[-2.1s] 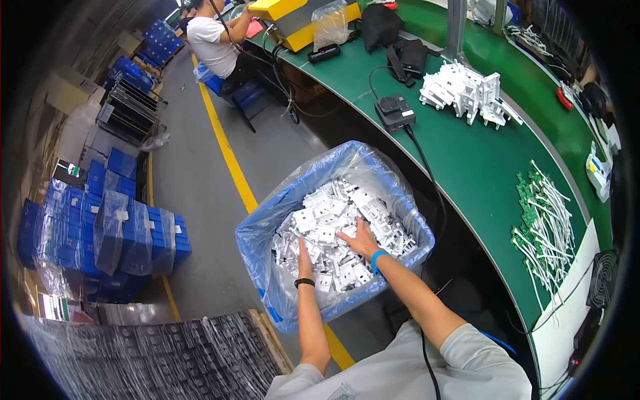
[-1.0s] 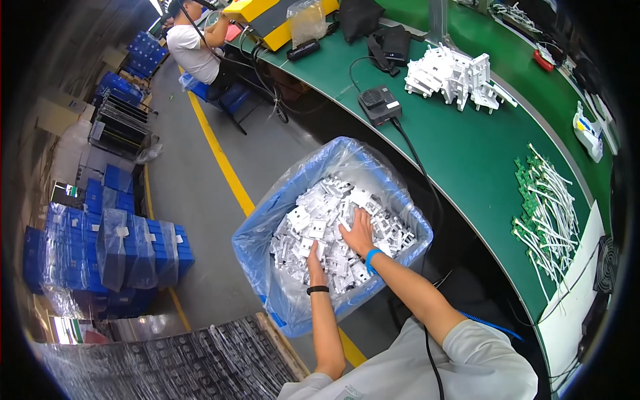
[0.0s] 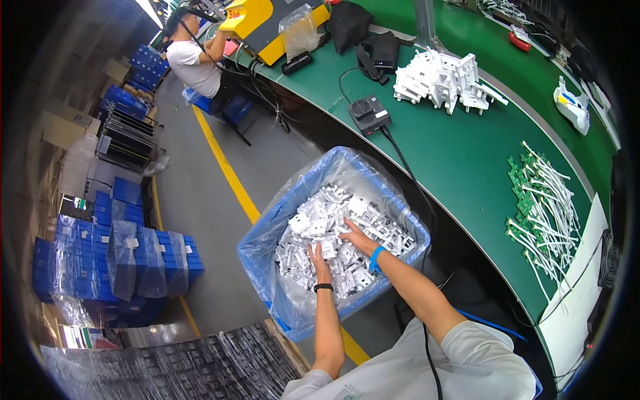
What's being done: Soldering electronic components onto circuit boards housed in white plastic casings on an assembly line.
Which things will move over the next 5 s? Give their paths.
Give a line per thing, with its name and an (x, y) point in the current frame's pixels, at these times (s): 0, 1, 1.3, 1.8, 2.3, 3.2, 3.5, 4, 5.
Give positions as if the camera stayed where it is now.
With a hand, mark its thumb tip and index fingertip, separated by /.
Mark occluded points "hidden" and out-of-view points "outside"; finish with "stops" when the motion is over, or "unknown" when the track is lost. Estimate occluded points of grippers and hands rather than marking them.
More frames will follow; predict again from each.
bunch of white plastic casings: (320, 226) (334, 226) (332, 223) (350, 162) (468, 130) (469, 113) (469, 113) (469, 113) hidden
white plastic casing: hidden hidden hidden hidden hidden (520, 133) (508, 156) (501, 187) (576, 150)
left hand: (317, 243)/(310, 242) (329, 242)/(333, 236) (325, 236)/(317, 224) (333, 183)/(316, 161) (449, 132)/(433, 109) (437, 144)/(399, 119) (512, 166)/(495, 137) (481, 160)/(518, 168) (574, 151)/(566, 142)
right hand: (336, 236)/(342, 217) (351, 250)/(344, 228) (352, 244)/(342, 215) (373, 204)/(368, 154) (464, 160)/(474, 125) (519, 138)/(520, 128) (516, 187)/(516, 147) (509, 162)/(510, 156) unknown

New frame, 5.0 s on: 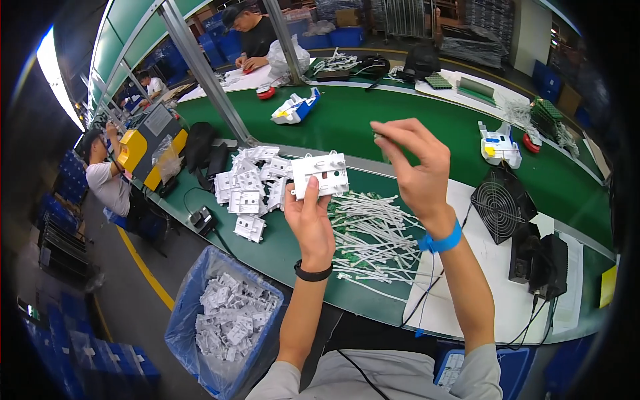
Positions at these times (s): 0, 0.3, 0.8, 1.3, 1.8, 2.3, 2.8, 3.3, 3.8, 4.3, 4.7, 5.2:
white plastic casing: (320, 175) (344, 174) (355, 186) (404, 253) (476, 221) (478, 232) (482, 242) (477, 259) (476, 260) (473, 264) stops
small green circuit board with white wire: (381, 143) (380, 168) (387, 177) (424, 242) (492, 228) (488, 224) (491, 235) (483, 260) (483, 260) (480, 267) stops
black soldering iron: (532, 256) (532, 256) (532, 256) (532, 256) (532, 256) (532, 256) (532, 256) (538, 255) (544, 276) (513, 295) stops
left hand: (309, 179)/(307, 176) (333, 176)/(329, 175) (353, 191)/(345, 186) (403, 254)/(401, 218) (486, 226)/(478, 216) (482, 221)/(475, 227) (490, 241)/(486, 223) (479, 263)/(482, 247) (477, 259)/(484, 243) (461, 277)/(478, 267) stops
right hand: (378, 145)/(376, 120) (383, 171)/(385, 137) (389, 180)/(390, 164) (425, 246)/(425, 243) (506, 238)/(499, 236) (481, 257)/(491, 248) (489, 271)/(492, 264) (536, 248)/(541, 245) (546, 267)/(548, 270) (515, 287)/(522, 287) (516, 284)/(521, 284) (512, 285)/(517, 285)

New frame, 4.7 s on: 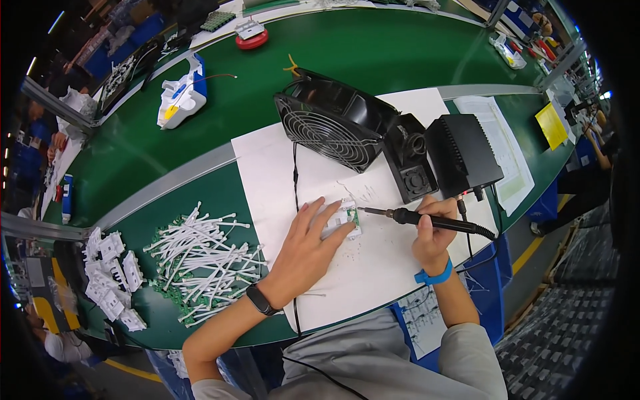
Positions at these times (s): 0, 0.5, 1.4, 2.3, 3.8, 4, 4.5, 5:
small green circuit board with white wire: (352, 215) (352, 215) (352, 217) (343, 217) (342, 203) stops
black soldering iron: (422, 219) (419, 225) (416, 229) (413, 237) (429, 223) (431, 219) (409, 228) (394, 230)
left hand: (332, 241)/(348, 224) (333, 241)/(347, 221) (333, 242)/(349, 216) (317, 236)/(340, 215) (338, 236)/(336, 212) (334, 242)/(334, 213) (334, 252)/(330, 225) (338, 250)/(329, 229)
right hand: (418, 214)/(426, 209) (411, 222)/(420, 215) (410, 230)/(421, 220) (405, 238)/(410, 226) (429, 221)/(432, 211) (434, 219)/(435, 211) (401, 228)/(412, 218) (381, 234)/(392, 222)

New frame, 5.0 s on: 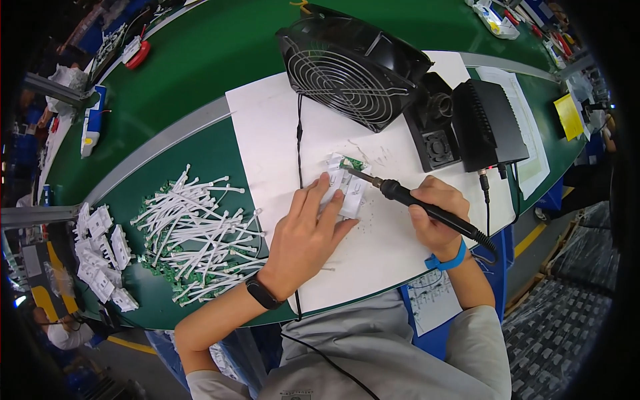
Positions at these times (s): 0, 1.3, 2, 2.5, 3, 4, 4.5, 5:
white plastic casing: (343, 187) (345, 186) (346, 186) (346, 187) (346, 186) (353, 181) (165, 138) (125, 183)
small green circuit board with white wire: (352, 164) (351, 164) (352, 164) (352, 164) (351, 165) (357, 165) (152, 118) (117, 176)
black soldering iron: (415, 202) (427, 204) (434, 202) (433, 205) (487, 204) (472, 139) (467, 123) (463, 123)
left hand: (346, 221)/(339, 196) (347, 220)/(339, 195) (347, 221)/(339, 196) (346, 221)/(340, 195) (345, 221)/(337, 196) (355, 219)/(344, 188) (189, 169)/(160, 149) (139, 191)/(125, 190)
right hand: (400, 205)/(414, 193) (416, 206)/(426, 192) (430, 203)/(438, 190) (427, 205)/(437, 194) (496, 202)/(496, 193) (453, 144)/(464, 125) (476, 131)/(474, 112) (450, 180)/(460, 147)

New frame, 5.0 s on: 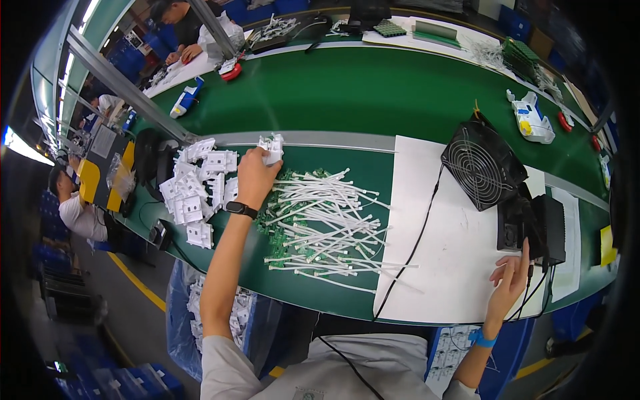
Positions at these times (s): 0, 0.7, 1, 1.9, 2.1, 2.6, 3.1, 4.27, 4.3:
white plastic casing: (231, 191) (243, 192) (243, 193) (256, 208) (288, 237) (363, 297) (397, 268) (444, 287) (444, 286)
small green circuit board with white wire: hidden (280, 264) (269, 250) (373, 197) (375, 253) (397, 284) (411, 269) (440, 288) (440, 287)
left hand: (277, 162)/(264, 154) (256, 198)/(244, 174) (255, 196)/(241, 166) (265, 197)/(269, 149) (301, 224)/(296, 150) (373, 268)/(347, 215) (399, 252)/(380, 215) (442, 280)/(429, 250) (441, 280)/(428, 248)
right hand: (511, 259)/(523, 239) (301, 280)/(294, 268) (274, 261)/(272, 252) (367, 199)/(366, 189) (372, 253)/(362, 246) (388, 286)/(380, 286) (406, 269)/(394, 274) (432, 289)/(433, 282) (433, 288)/(433, 282)

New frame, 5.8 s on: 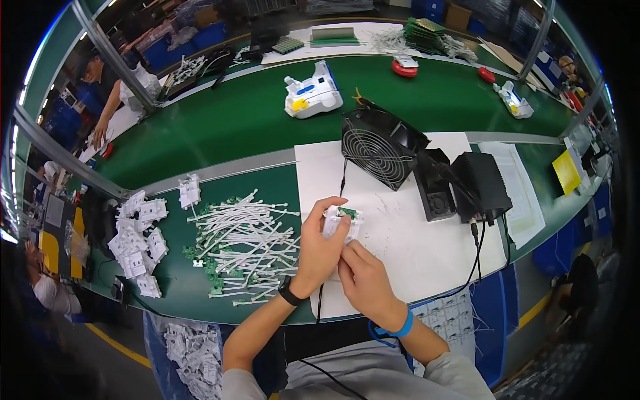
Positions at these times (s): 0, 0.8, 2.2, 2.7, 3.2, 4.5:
black soldering iron: (457, 183) (477, 196) (436, 234) (437, 234) (437, 233) (435, 244)
white plastic casing: (341, 225) (380, 222) (369, 222) stops
small green circuit board with white wire: (347, 213) (389, 212) (380, 221) (379, 222) (380, 221) (375, 224)
left hand: (342, 219)/(341, 202) (383, 215)/(380, 198) (355, 243)/(375, 227) (356, 244)/(374, 227) (356, 243)/(374, 227) (342, 243)/(375, 221)
right hand: (341, 261)/(333, 241) (482, 193)/(483, 192) (436, 229)/(439, 227) (439, 228)/(441, 228) (438, 228)/(440, 228) (435, 236)/(437, 234)

